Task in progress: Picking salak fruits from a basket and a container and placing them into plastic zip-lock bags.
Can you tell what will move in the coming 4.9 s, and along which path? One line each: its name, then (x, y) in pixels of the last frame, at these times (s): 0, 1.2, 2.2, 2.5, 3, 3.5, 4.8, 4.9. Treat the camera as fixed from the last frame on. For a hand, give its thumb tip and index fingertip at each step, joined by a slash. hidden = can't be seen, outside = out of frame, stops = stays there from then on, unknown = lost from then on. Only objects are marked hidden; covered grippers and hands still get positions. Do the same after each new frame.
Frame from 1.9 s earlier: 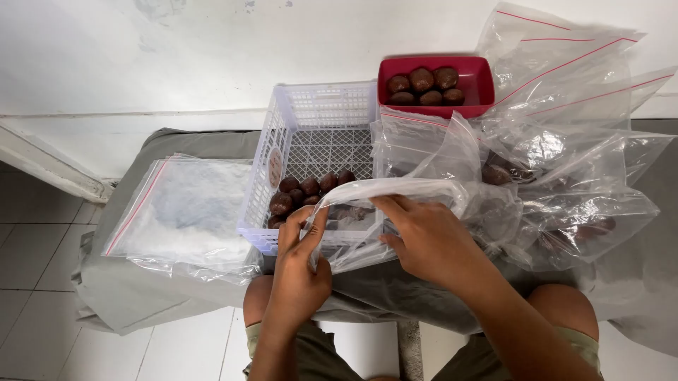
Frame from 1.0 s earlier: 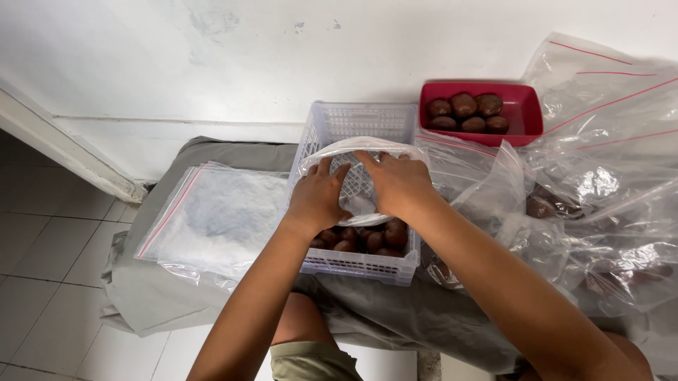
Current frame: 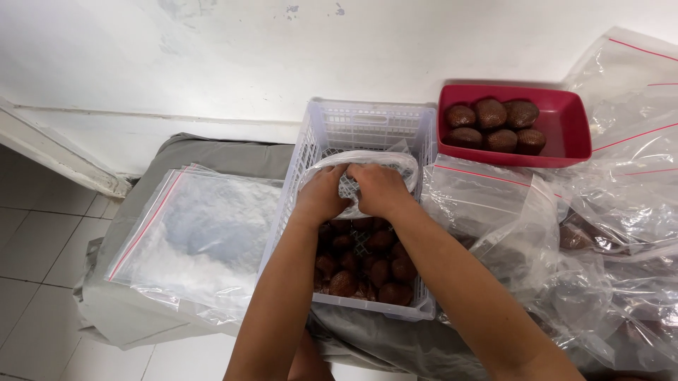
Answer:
brown salak fruit: (464, 139) (464, 139) (461, 135) (460, 134) (450, 140) (438, 114) (336, 156) (336, 156)
left hand: (351, 204)/(348, 167) (346, 198)/(349, 159) (453, 143)/(457, 109) (453, 164)/(446, 135) (451, 159)/(454, 141) (438, 120)/(420, 102) (348, 208)/(348, 192) (353, 206)/(352, 191)
right hand: (363, 192)/(355, 179) (375, 199)/(366, 157) (462, 118)/(459, 103) (468, 144)/(468, 125) (471, 144)/(467, 138) (450, 110)/(456, 107) (366, 214)/(359, 201) (365, 213)/(359, 199)

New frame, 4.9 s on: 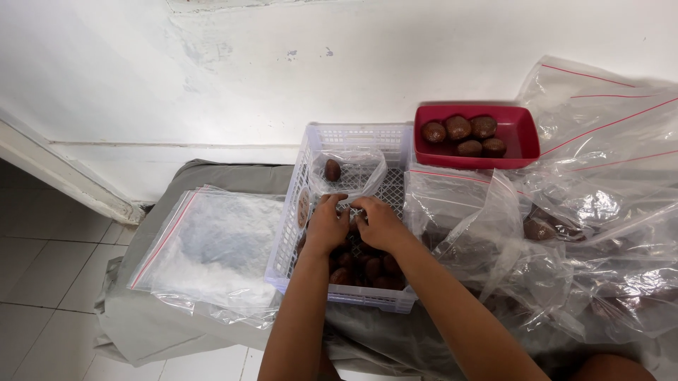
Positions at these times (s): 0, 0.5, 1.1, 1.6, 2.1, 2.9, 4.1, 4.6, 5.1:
brown salak fruit: (469, 148) (469, 148) (461, 149) (455, 150) (442, 128) (349, 186) (340, 187) stops
left hand: (347, 210)/(346, 198) (345, 197)/(353, 195) (447, 147)/(450, 133) (445, 165)/(444, 154) (439, 124)/(414, 118) (339, 170)/(343, 180) (338, 198)/(341, 193) (343, 176)/(344, 162) (466, 148)/(461, 130)
right hand: (357, 215)/(352, 204) (358, 199)/(349, 191) (454, 137)/(453, 124) (463, 151)/(467, 136) (433, 143)/(449, 119) (334, 196)/(350, 180) (347, 194)/(344, 191) (352, 158)/(345, 156) (477, 132)/(475, 123)

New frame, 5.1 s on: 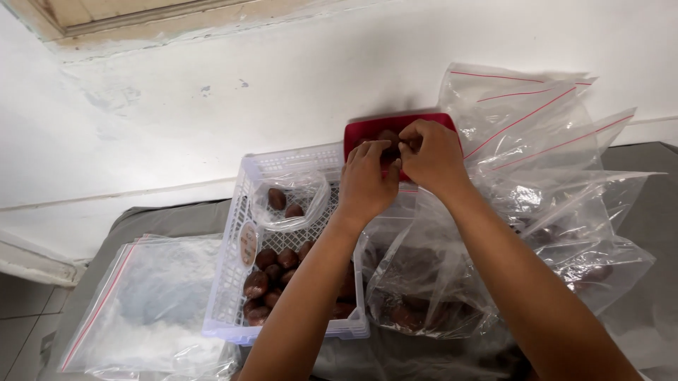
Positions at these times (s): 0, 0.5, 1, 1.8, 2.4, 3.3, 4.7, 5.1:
clear zip-lock bag: (289, 201) (289, 201) (289, 201) (289, 201) (295, 207) (296, 225) (285, 229) (285, 229)
brown salak fruit: (417, 156) (415, 153) (391, 144) (279, 202) (298, 219) stops
left hand: (396, 163)/(389, 145) (407, 167)/(402, 157) (391, 139)/(377, 142) (263, 194)/(283, 200) (284, 245)/(278, 219) (282, 258)/(280, 252) (269, 206)/(269, 196) (340, 160)/(339, 148)
right hand: (404, 146)/(401, 137) (422, 161)/(423, 144) (386, 154)/(392, 135) (278, 211)/(286, 190) (311, 216)/(308, 207) (315, 232)/(322, 241) (281, 212)/(275, 189) (354, 153)/(348, 135)

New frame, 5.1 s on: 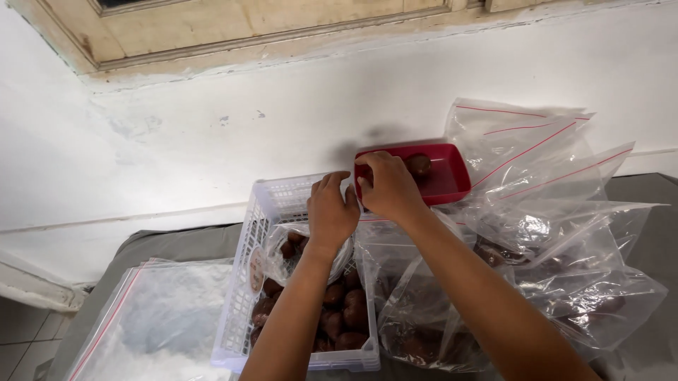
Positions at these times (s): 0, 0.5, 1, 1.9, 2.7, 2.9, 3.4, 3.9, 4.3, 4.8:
brown salak fruit: (375, 176) (377, 178) (360, 185) (319, 203) (293, 258) hidden hidden hidden hidden hidden
left hand: (350, 186)/(349, 174) (372, 193)/(364, 193) (361, 192)/(361, 185) (313, 204)/(321, 199) (287, 279)/(285, 265) (290, 284)/(287, 268) (278, 271)/(280, 268) (287, 254)/(293, 246) (344, 186)/(354, 176) (386, 161)/(379, 163)
right hand: (364, 180)/(358, 162) (380, 185)/(374, 174) (382, 188)/(382, 191) (320, 224)/(320, 187) (301, 258)/(302, 242) (309, 266)/(304, 253) (309, 266)/(301, 260) (299, 248)/(292, 241) (350, 188)/(342, 177) (393, 192)/(395, 163)

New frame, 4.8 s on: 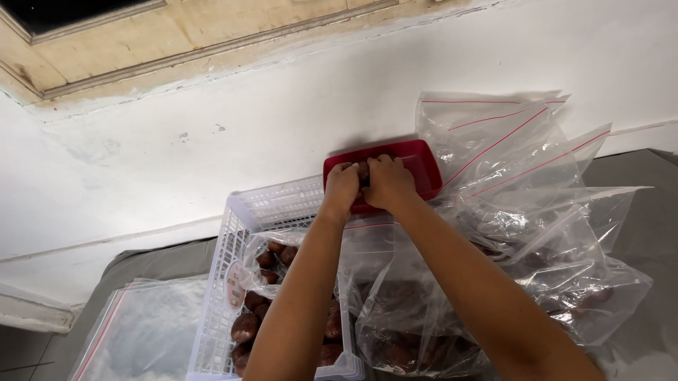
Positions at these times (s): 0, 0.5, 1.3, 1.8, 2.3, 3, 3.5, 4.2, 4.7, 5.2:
clear zip-lock bag: (273, 259) (273, 259) (273, 259) (287, 257) (281, 257) (280, 252) (277, 266) stops
brown salak fruit: (362, 171) (362, 167) (264, 234) (292, 258) (291, 253) stops
brown salak fruit: (392, 165) (392, 165) (392, 165) (392, 165) (392, 165) (392, 165) (392, 165) (385, 169) (382, 166) (273, 207)
left hand: (359, 163)/(354, 164) (353, 161)/(348, 161) (242, 233)/(259, 234) (280, 276)/(269, 275) (267, 285)/(257, 276) (284, 274)/(286, 260) (277, 253)/(278, 231) (381, 181)/(378, 168) (376, 169)/(378, 159) (264, 201)/(258, 190)
right hand: (370, 193)/(371, 162) (359, 183)/(368, 154) (249, 248)/(257, 221) (286, 263)/(294, 242) (297, 277)/(293, 268) (295, 266)/(289, 259) (279, 223)/(274, 210) (392, 185)/(385, 154) (384, 177)/(385, 154) (269, 225)/(271, 192)

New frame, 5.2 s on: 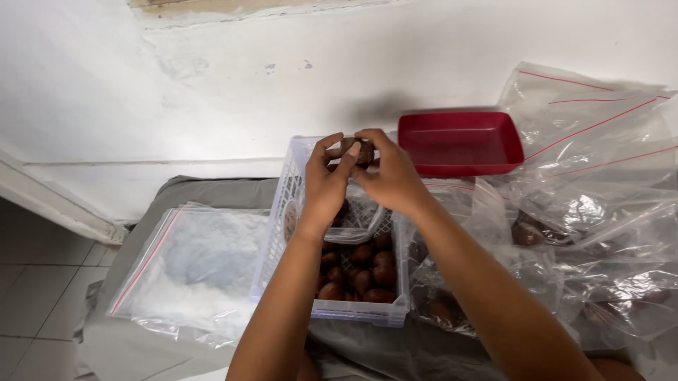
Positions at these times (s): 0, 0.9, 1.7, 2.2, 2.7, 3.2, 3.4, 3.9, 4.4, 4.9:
clear zip-lock bag: (352, 218) (338, 208) (334, 212) (334, 215) (335, 213) (330, 206) (330, 212) (344, 302) (346, 319) (348, 302)
brown salak fruit: (358, 151) (355, 214) hidden hidden hidden hidden hidden hidden hidden hidden
left hand: (355, 143)/(342, 134) (324, 223)/(312, 215) (320, 230)/(309, 217) (322, 236)/(300, 219) (331, 218)/(303, 219) (317, 208)/(315, 203) (291, 214)/(285, 218) (271, 307)/(284, 292) (296, 322)/(292, 325) (267, 312)/(259, 314)
right hand: (353, 167)/(358, 137) (362, 218)/(366, 206) (356, 225)/(363, 221) (349, 202)/(352, 210) (355, 201)/(361, 214) (361, 181)/(366, 200) (388, 170)/(393, 188) (408, 286)/(400, 287) (403, 319)/(404, 318) (437, 273)/(439, 266)

